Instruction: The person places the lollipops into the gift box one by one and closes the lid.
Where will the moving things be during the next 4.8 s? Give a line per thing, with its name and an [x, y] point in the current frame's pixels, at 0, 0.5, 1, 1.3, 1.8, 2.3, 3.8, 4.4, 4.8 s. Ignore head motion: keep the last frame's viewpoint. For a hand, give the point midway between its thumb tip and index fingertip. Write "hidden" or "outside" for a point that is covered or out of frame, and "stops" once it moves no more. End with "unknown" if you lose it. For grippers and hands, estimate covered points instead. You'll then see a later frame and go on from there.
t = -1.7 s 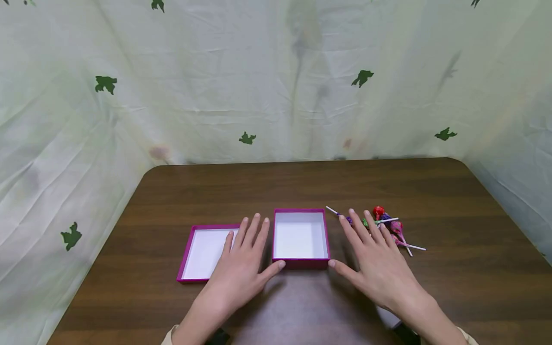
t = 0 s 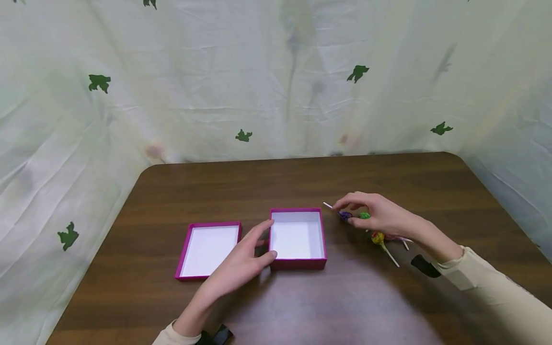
purple lollipop: [344, 216] [346, 218] [342, 217] [341, 217] [342, 211] [342, 209] [296, 220] [284, 225] [282, 226]
right hand: [334, 216] [333, 217] [330, 219] [330, 218] [330, 213] [330, 210] [288, 221] [279, 225] [279, 226]

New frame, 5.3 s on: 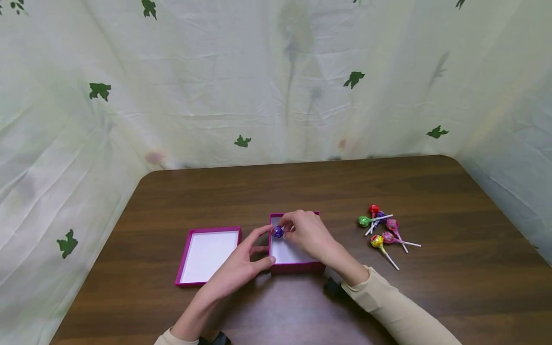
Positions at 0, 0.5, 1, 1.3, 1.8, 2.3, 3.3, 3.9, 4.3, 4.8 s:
green lollipop: [366, 221] [366, 221] [366, 221] [366, 221] [366, 221] [366, 221] [366, 221] [364, 222] [362, 224] [354, 215]
right hand: [274, 232] [273, 230] [272, 231] [272, 232] [272, 232] [283, 231] [350, 222] [355, 224] [356, 225] [346, 218]

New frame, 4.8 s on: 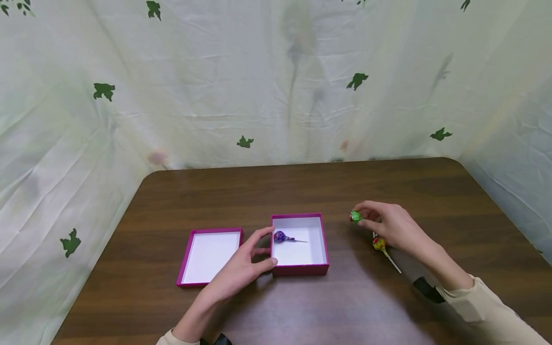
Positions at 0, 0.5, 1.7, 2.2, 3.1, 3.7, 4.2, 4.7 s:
green lollipop: [356, 217] [337, 218] [279, 245] stops
right hand: [349, 220] [332, 223] [277, 246] [276, 242] [275, 244] [277, 236] [308, 234] [346, 248]

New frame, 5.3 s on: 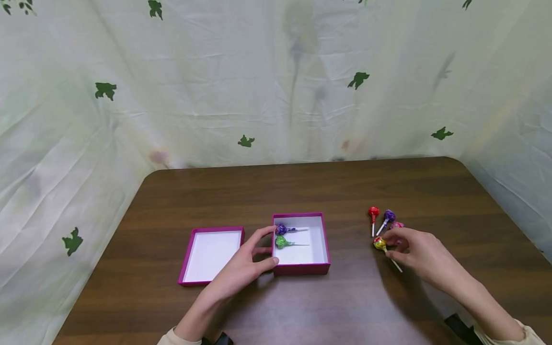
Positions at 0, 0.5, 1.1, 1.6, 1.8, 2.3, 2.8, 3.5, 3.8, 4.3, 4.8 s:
yellow lollipop: [380, 243] [376, 245] [372, 249] [371, 247] [367, 242] [351, 234] [334, 233] [306, 232] [294, 236] [283, 247] [281, 251]
right hand: [375, 249] [369, 248] [361, 252] [361, 249] [356, 244] [341, 236] [325, 235] [297, 235] [285, 239] [275, 249] [274, 250]

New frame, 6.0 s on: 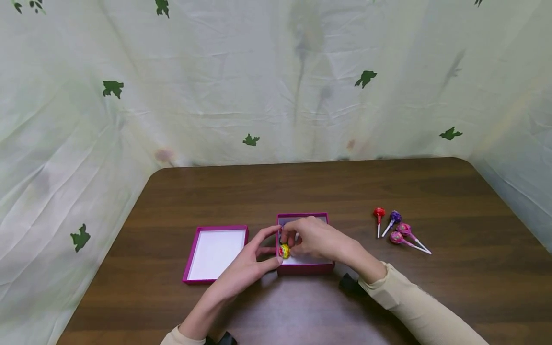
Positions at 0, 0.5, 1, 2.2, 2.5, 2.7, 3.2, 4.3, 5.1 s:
red lollipop: [379, 214] [379, 214] [379, 214] [379, 214] [378, 213] [377, 212] [366, 215] [354, 217] [331, 226]
right hand: [280, 249] [287, 240] [311, 230] [372, 208] [371, 211] [366, 213] [357, 216] [347, 219] [325, 226]

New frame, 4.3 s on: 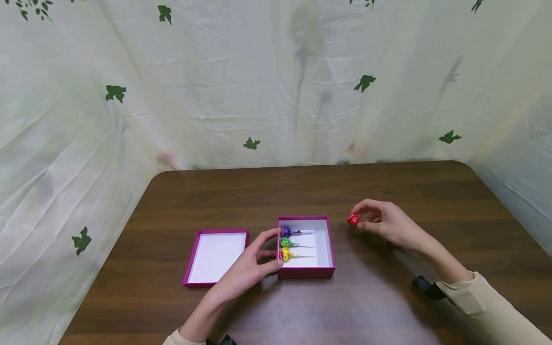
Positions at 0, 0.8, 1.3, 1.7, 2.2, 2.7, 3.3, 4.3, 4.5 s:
red lollipop: [354, 219] [331, 228] [311, 230] [297, 242] [288, 256] [287, 263] stops
right hand: [347, 222] [325, 229] [307, 232] [293, 243] [286, 257] [287, 257] [288, 260] [287, 247] [291, 240]

